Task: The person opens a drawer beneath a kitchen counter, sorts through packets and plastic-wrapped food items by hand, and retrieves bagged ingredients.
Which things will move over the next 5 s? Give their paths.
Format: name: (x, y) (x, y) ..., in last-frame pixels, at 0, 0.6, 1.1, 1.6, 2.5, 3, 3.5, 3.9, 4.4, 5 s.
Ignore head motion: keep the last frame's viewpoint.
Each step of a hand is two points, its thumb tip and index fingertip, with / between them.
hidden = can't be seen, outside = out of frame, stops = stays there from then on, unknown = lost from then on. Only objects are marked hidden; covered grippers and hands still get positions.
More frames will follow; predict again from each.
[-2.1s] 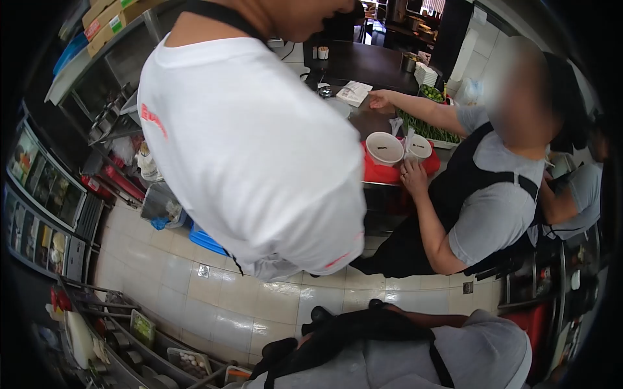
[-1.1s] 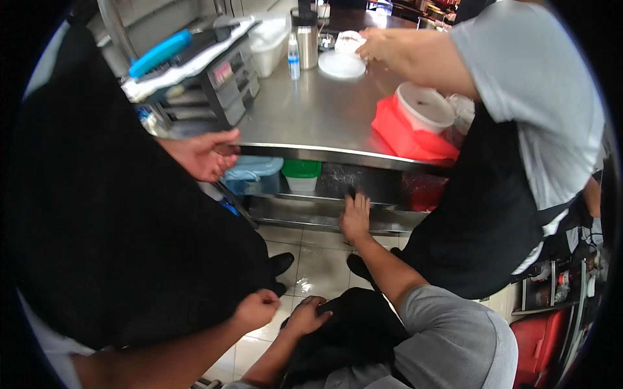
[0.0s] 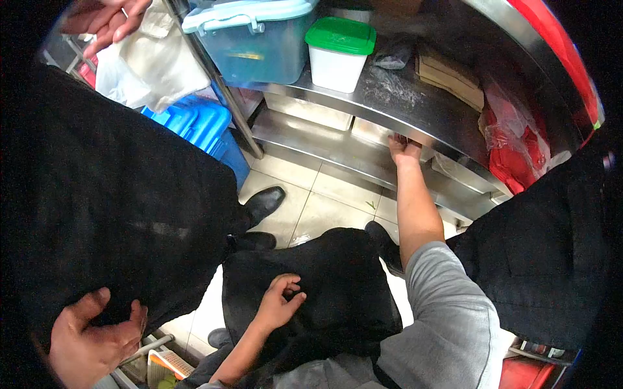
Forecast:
translucent plastic drawer of ingredients: (389, 139) (396, 160) (396, 165) (398, 166) (391, 143) (391, 143) (391, 143) (391, 143) (391, 140) (391, 172)
translucent plastic drawer with clear bags: (462, 175) (462, 175) (462, 175) (462, 175) (464, 177) (470, 193) (485, 215) (474, 195) (478, 192) (478, 192)
left hand: (303, 295)/(298, 279) (316, 291)/(312, 275) (329, 296)/(325, 281) (339, 287)/(337, 270) (308, 311)/(305, 298) (304, 317)/(301, 304) (312, 313)/(309, 298) (313, 309)/(310, 296) (314, 313)/(311, 300) (348, 233)/(340, 224)
right hand: (415, 130)/(409, 128) (397, 170)/(396, 170) (396, 180)/(394, 180) (418, 185)/(404, 187) (472, 161)/(469, 156) (469, 182)/(464, 183) (467, 215)/(459, 218) (473, 180)/(468, 181) (407, 133)/(403, 133) (387, 197)/(384, 197)

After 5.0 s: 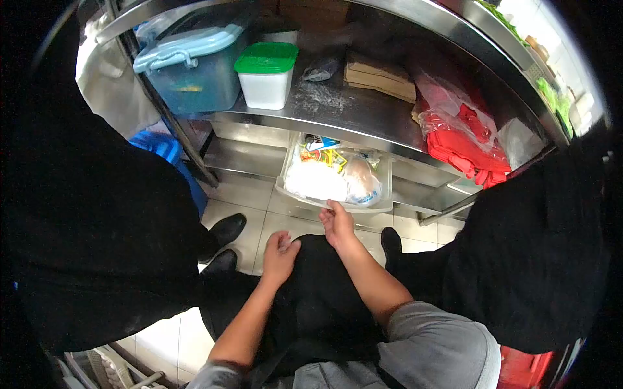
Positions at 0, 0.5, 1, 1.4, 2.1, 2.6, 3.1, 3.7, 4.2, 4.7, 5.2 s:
translucent plastic drawer of ingredients: (336, 177) (334, 180) (326, 194) stops
blue Coco Mama pouch: (321, 143) (321, 143) (321, 143) (308, 179) (280, 252) (276, 245) (335, 98) (330, 107) stops
crumpled blue and white pouch: hidden hidden (340, 151) (352, 162) (328, 171) (303, 264) (374, 101) (383, 109) stops
left hand: (299, 238)/(290, 231) (329, 204)/(329, 207) (317, 237)/(318, 230) (308, 248)/(306, 246) (283, 252)/(280, 243) (288, 264)/(283, 248) (312, 108)/(291, 97) (288, 247)/(278, 230) (282, 274)/(273, 258) (280, 279)/(273, 264) (279, 279)/(270, 264)
right hand: (332, 199)/(330, 200) (347, 153)/(348, 147) (341, 162)/(340, 146) (326, 196)/(330, 185) (346, 187)/(350, 172) (300, 275)/(309, 233) (375, 104)/(363, 104) (382, 107)/(393, 96) (339, 226)/(354, 185) (312, 194)/(329, 173) (297, 226)/(307, 201)

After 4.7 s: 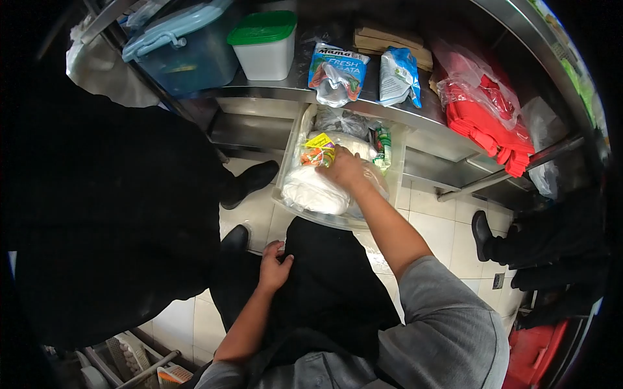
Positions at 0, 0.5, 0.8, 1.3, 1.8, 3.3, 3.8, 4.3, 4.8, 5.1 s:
yellow seasoning packets: (317, 151) (317, 151) (323, 154) (311, 158) (352, 139) (351, 126) (351, 126) (351, 126) (354, 124) (338, 134)
clear bag of brown food: (373, 183) (373, 183) (373, 183) (373, 183) (373, 183) (373, 183) (373, 183) (373, 183) (345, 152) (330, 161)
small clear bag of reddish food: hidden hidden hidden hidden hidden (367, 208) (368, 184) (367, 204) stops
left hand: (290, 257)/(282, 242) (289, 257)/(280, 242) (290, 258)/(280, 243) (289, 257)/(281, 242) (288, 257)/(279, 243) (287, 254)/(279, 242) (287, 255)/(279, 242) (288, 254)/(280, 242) (293, 242)/(283, 229) (314, 212)/(305, 209)
right hand: (321, 168)/(339, 145) (305, 203)/(316, 176) (328, 155)/(347, 138) (320, 172)/(321, 161) (363, 133)/(366, 130) (366, 200)/(367, 196) (373, 172)/(373, 169) (369, 166)/(375, 138) (364, 154)/(376, 135) (351, 171)/(349, 149)

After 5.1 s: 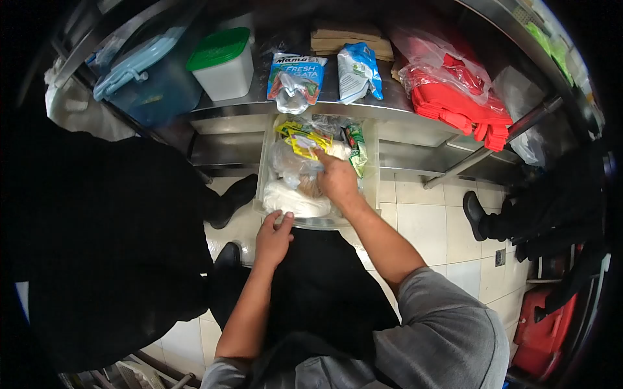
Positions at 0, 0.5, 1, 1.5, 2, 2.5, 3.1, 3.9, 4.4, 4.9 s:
yellow seasoning packets: (305, 139) (303, 142) (303, 142) (303, 142) (303, 142) (303, 142) (303, 142) (299, 138) (292, 137) (292, 137)
clear bag of brown food: (300, 167) (303, 176) (303, 176) (303, 176) (303, 176) (303, 176) (303, 176) (290, 173) (323, 153) (287, 172)
green seasoning packet: (356, 149) (357, 138) (317, 130) (334, 143) (334, 143) (334, 143) (334, 143) (334, 143) hidden hidden
small clear bag of white powder: (338, 152) (338, 152) (338, 152) (365, 160) (352, 169) (351, 159) (358, 149) (350, 142) stops
white plastic-wrapped bundle: (297, 200) (297, 200) (297, 200) (297, 200) (297, 200) (297, 200) (297, 200) (297, 200) (297, 200) (282, 195)
left hand: (293, 219)/(285, 217) (316, 217)/(309, 194) (315, 219)/(307, 197) (315, 218)/(308, 197) (316, 218)/(308, 196) (315, 218)/(307, 197) (314, 218)/(307, 197) (311, 220)/(298, 204) (304, 228)/(296, 215) (291, 233)/(291, 221)
right hand: (324, 174)/(319, 152) (342, 154)/(366, 144) (318, 150)/(321, 144) (335, 142)/(336, 140) (342, 152)/(346, 152) (343, 163)/(347, 160) (375, 145)/(374, 144) (305, 175)/(309, 150) (351, 144)/(353, 139) (287, 195)/(284, 188)

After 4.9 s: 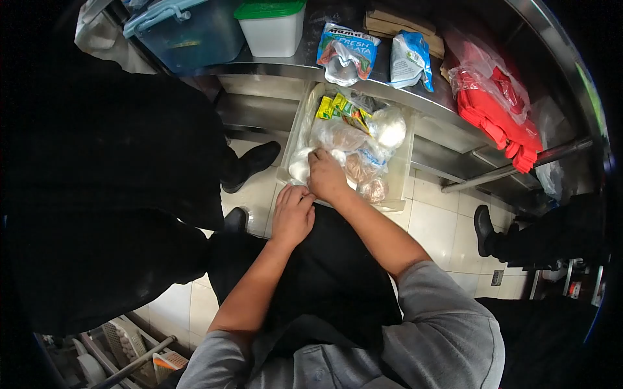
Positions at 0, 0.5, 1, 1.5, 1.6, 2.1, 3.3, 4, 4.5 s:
translucent plastic drawer of ingredients: (348, 151) (348, 151) (348, 151) (348, 151) (348, 151) (348, 151) (350, 146) (352, 109) (352, 109)
white plastic-wrapped bundle: (311, 166) (358, 146) (331, 180) (331, 180) (331, 180) (331, 180) (331, 180) hidden hidden
left hand: (312, 209)/(315, 195) (311, 213)/(314, 196) (314, 218)/(315, 195) (309, 215)/(313, 197) (308, 214)/(313, 197) (317, 215)/(316, 196) (345, 191)/(344, 188) (263, 71)/(266, 70) (255, 80)/(259, 82)
right hand: (313, 168)/(312, 160) (383, 130)/(381, 122) (320, 162)/(322, 159) (324, 169)/(326, 168) (335, 165)/(338, 163) (349, 157)/(350, 152) (382, 123)/(380, 111) (346, 72)/(364, 47) (346, 71)/(362, 47)

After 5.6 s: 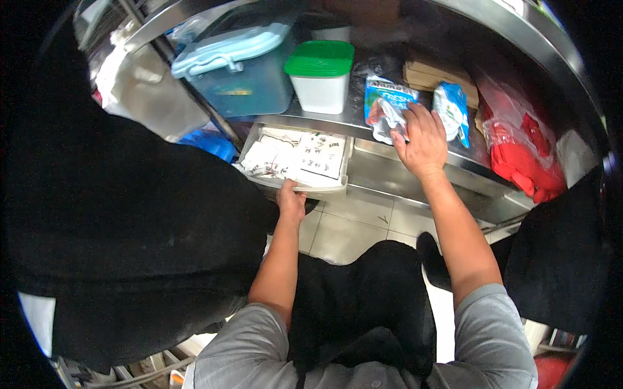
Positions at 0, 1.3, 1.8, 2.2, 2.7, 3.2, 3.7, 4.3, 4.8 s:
translucent plastic drawer with clear bags: (472, 181) (472, 181) (481, 200) (483, 214) (483, 221) (481, 226) stops
translucent plastic drawer of papers: (295, 160) (329, 137) stops
clear bag with silvery white contents: hidden hidden hidden (485, 198) (485, 198) (484, 204) (469, 219) (471, 230) (471, 230)
left hand: (294, 180)/(294, 175) (371, 101)/(366, 117) (377, 93)/(370, 102) (374, 93)/(367, 100) (370, 92)/(365, 99) (370, 93)/(365, 97) (371, 94)/(364, 95) (374, 95)/(365, 95) (376, 94)/(364, 93)
right hand: (394, 132)/(407, 110) (474, 178)/(472, 174) (489, 196)/(484, 201) (480, 235)/(478, 235) (476, 252)/(477, 250) (482, 226)/(486, 227) (464, 236)/(470, 237) (496, 207)/(498, 201) (471, 185)/(471, 183)

